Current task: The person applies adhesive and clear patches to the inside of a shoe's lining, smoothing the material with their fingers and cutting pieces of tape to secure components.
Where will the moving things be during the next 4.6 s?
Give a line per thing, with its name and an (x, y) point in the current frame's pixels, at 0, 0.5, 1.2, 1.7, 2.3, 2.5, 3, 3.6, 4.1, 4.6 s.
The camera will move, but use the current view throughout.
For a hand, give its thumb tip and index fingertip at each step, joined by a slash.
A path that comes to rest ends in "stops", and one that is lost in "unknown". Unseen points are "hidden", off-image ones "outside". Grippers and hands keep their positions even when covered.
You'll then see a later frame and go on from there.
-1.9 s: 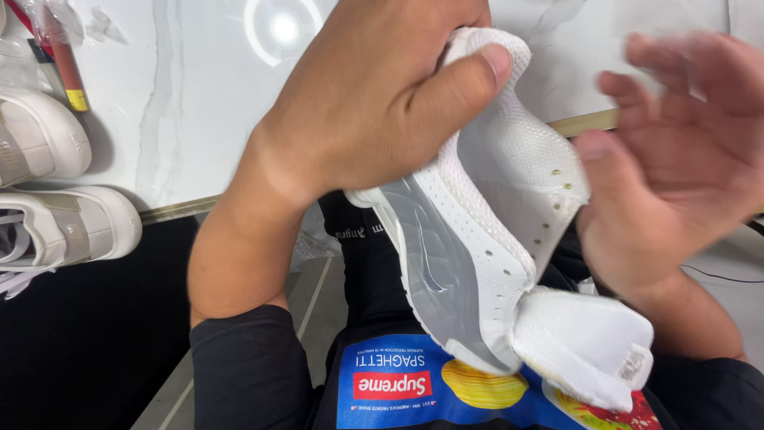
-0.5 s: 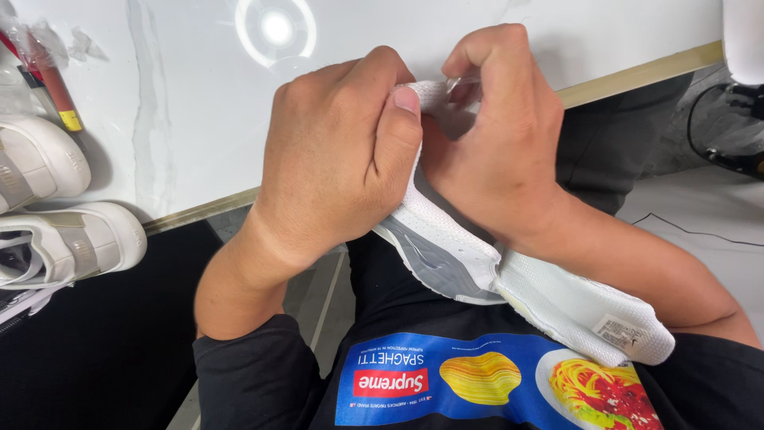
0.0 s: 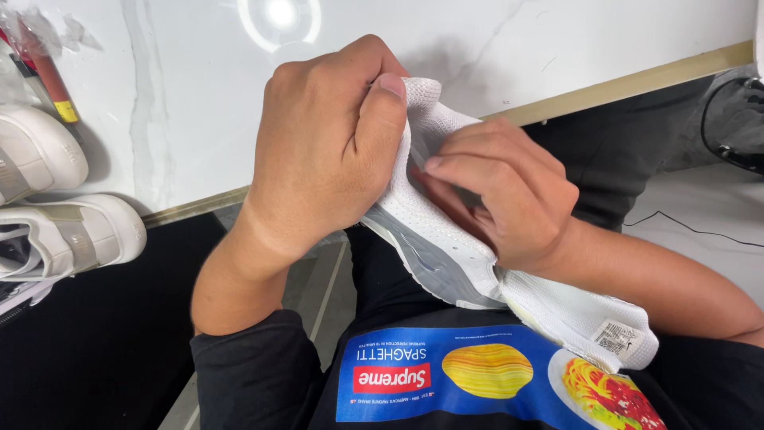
white and silver unlaced sneaker: (444, 233) (441, 229) (438, 233) (425, 226) (417, 240) (419, 244) (410, 212) (411, 209) (381, 190) (373, 221)
piece of clear tape: (424, 155) (426, 163) (405, 170) (391, 175) (378, 193) (374, 200) (362, 216) (374, 218) (340, 190) (333, 208)
left hand: (389, 74)/(394, 99) (391, 74)/(398, 102) (389, 79)/(393, 100) (342, 105)/(374, 103) (359, 102)/(381, 105) (351, 111)/(369, 113) (327, 181)/(351, 116) (276, 170)/(328, 116) (295, 181)/(339, 121) (333, 229)/(328, 167)
right hand: (416, 170)/(437, 158) (421, 180)/(443, 162) (415, 115)/(434, 117) (409, 223)/(409, 198) (395, 130)/(409, 143) (389, 114)/(397, 127) (390, 268)/(390, 244) (417, 272)/(400, 242) (390, 234)/(369, 209) (371, 240)/(329, 192)

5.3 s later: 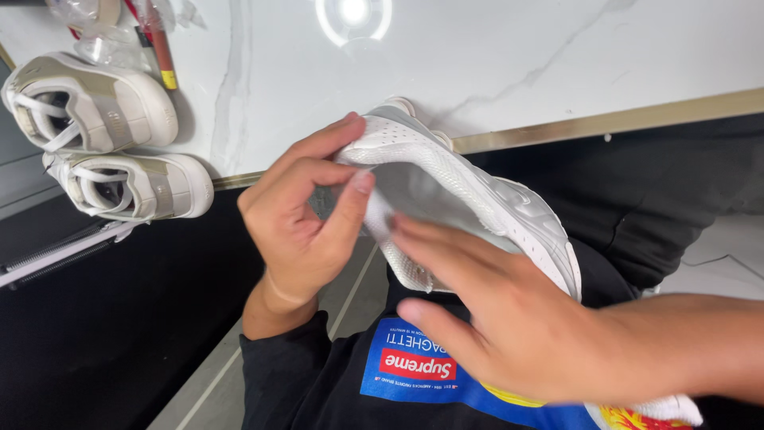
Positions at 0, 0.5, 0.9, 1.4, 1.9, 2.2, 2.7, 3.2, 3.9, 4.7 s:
white and silver unlaced sneaker: (466, 209) (481, 203) (476, 200) (480, 205) (502, 195) (520, 193) (530, 194) (534, 206) (535, 221) (349, 96)
piece of clear tape: (376, 215) (395, 200) (407, 192) (424, 205) (441, 201) (444, 206) (440, 226) (448, 228) (481, 256) hidden
left hand: (368, 170)/(357, 171) (402, 199)/(386, 191) (406, 226)/(360, 175) (351, 175)/(406, 122) (384, 178)/(414, 120) (414, 203)/(426, 126) (426, 223)/(434, 133) (433, 235)/(435, 149) (425, 287)/(430, 155) (201, 231)/(271, 124)
right hand: (413, 314)/(402, 236) (417, 231)/(392, 186) (426, 199)/(408, 201) (445, 223)/(440, 194) (455, 206)/(438, 170) (458, 218)/(435, 180) (461, 231)/(423, 200) (477, 211)/(420, 233) (446, 297)/(416, 270) (374, 306)/(315, 288)

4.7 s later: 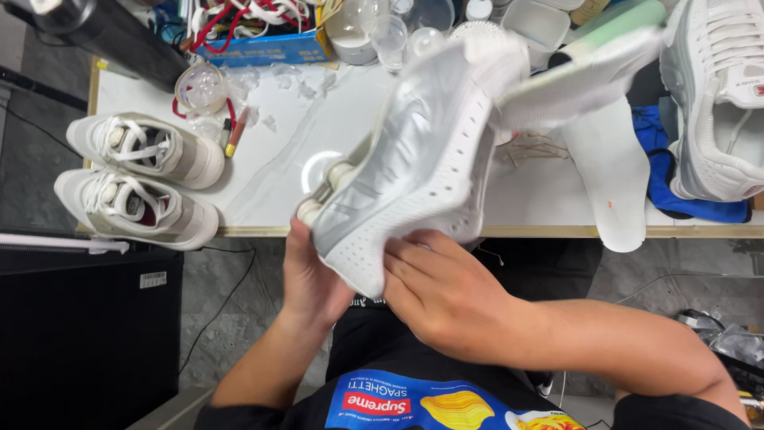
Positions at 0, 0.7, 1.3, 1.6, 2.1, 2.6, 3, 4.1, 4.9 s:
white and silver unlaced sneaker: (424, 161) (477, 156) (435, 168) (426, 173) (403, 188) (411, 193) (410, 192) (426, 190) (426, 198)
left hand: (293, 222)/(344, 184) (334, 199)/(342, 134) (321, 198)/(355, 158) (307, 191)/(358, 165) (296, 205)/(347, 175) (297, 207)/(341, 179) (298, 211)/(344, 178) (319, 202)/(370, 183) (312, 204)/(365, 187)
right hand: (401, 302)/(377, 263) (380, 256)/(380, 238) (372, 276)/(375, 251) (379, 274)/(370, 247) (384, 230)/(381, 215) (383, 236)/(375, 220) (383, 235)/(369, 217) (399, 264)/(377, 244) (442, 261)/(423, 245)

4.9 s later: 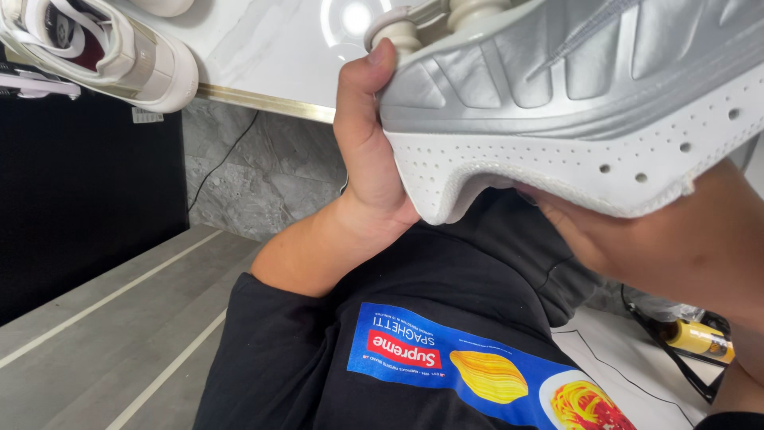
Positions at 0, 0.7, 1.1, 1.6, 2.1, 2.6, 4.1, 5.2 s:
white and silver unlaced sneaker: (573, 102) (587, 115) (592, 136) (585, 133) (583, 138) (580, 124) (586, 137) (518, 137)
piece of clear tape: hidden hidden hidden hidden hidden (490, 240) (660, 332) (455, 178)
left hand: (376, 51)/(465, 46) (386, 65)/(474, 60) (416, 81)/(482, 70) (409, 69)/(496, 63) (404, 62)/(490, 70) (409, 66)/(480, 69) (387, 63)/(474, 68) (374, 40)/(436, 83)
right hand: (542, 202)/(529, 174) (597, 186)/(602, 132) (531, 219)/(494, 187) (603, 203)/(582, 174) (605, 212)/(604, 172) (501, 240)/(496, 198) (668, 365)/(701, 323) (503, 223)/(470, 185)

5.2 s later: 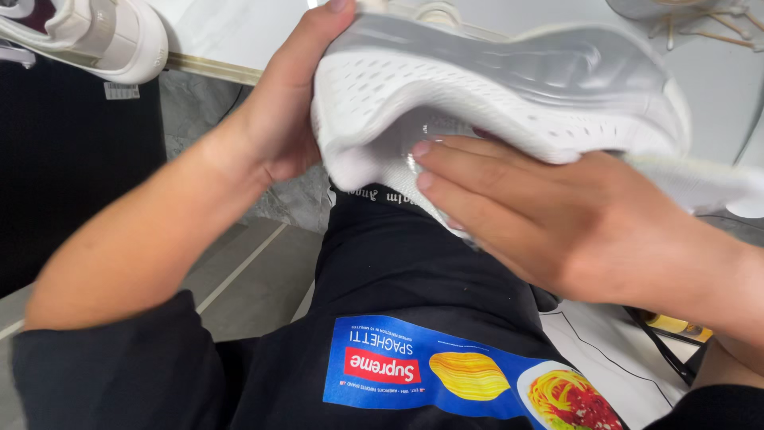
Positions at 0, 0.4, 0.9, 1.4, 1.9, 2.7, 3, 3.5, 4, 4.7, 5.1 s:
white and silver unlaced sneaker: (501, 113) (470, 56) (485, 78) (482, 90) (488, 88) (482, 106) (476, 120) (482, 100) (495, 101) (489, 132) (440, 96)
piece of clear tape: (424, 161) (477, 67) (439, 16) hidden hidden (471, 48) (505, 118) (463, 63) (467, 40) (631, 145) (592, 125)
left hand: outside/(412, 50) outside outside outside outside outside (434, 2)/outside outside (435, 14)/outside (443, 15)/outside (552, 165)/(591, 69)
right hand: (479, 213)/(440, 169) (475, 128)/(470, 80) (453, 108)/(439, 46) (425, 67)/(416, 27) (425, 77)/(408, 35) (485, 124)/(474, 68) (545, 165)/(546, 122) (476, 146)/(463, 88) (464, 117)/(460, 61) (686, 144)/(644, 126) (683, 122)/(627, 99)

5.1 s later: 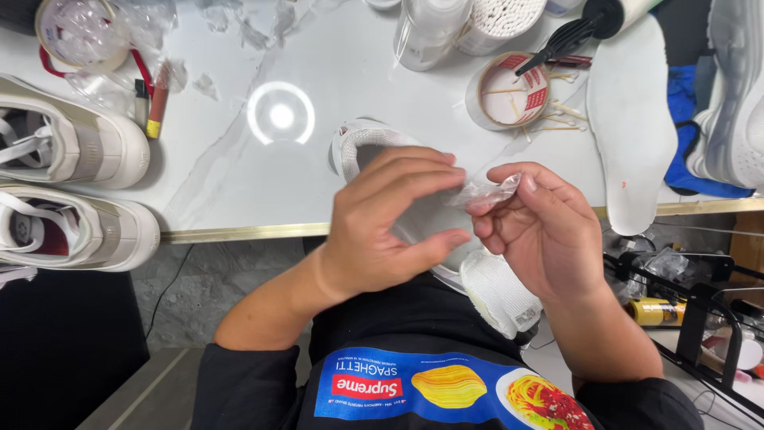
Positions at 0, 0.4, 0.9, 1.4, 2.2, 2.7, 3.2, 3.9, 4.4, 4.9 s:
piece of clear tape: (487, 193) (477, 201) (477, 208) (443, 227) (442, 240) (162, 91) (114, 11) hidden hidden hidden
clear tape roll with red-printed core: (509, 92) (509, 92) (509, 92) (509, 92) (509, 92) (509, 92) (509, 92) (498, 95) (486, 118) (488, 135)
left hand: (459, 233)/(453, 180) (451, 181)/(449, 161) (457, 224)/(462, 197) (438, 233)/(437, 222) (427, 252)/(437, 241) (153, 90)/(170, 90) (129, 29)/(125, 14) (185, 54)/(180, 56) (380, 132)/(365, 101) (453, 130)/(451, 59)
right hand: (536, 178)/(499, 173) (500, 223)/(496, 195) (489, 190)/(509, 186) (449, 223)/(470, 218) (438, 246)/(449, 224) (520, 152)/(511, 150) (527, 155)/(520, 153) (486, 139)/(492, 116) (496, 160)/(500, 147) (513, 176)/(533, 161)

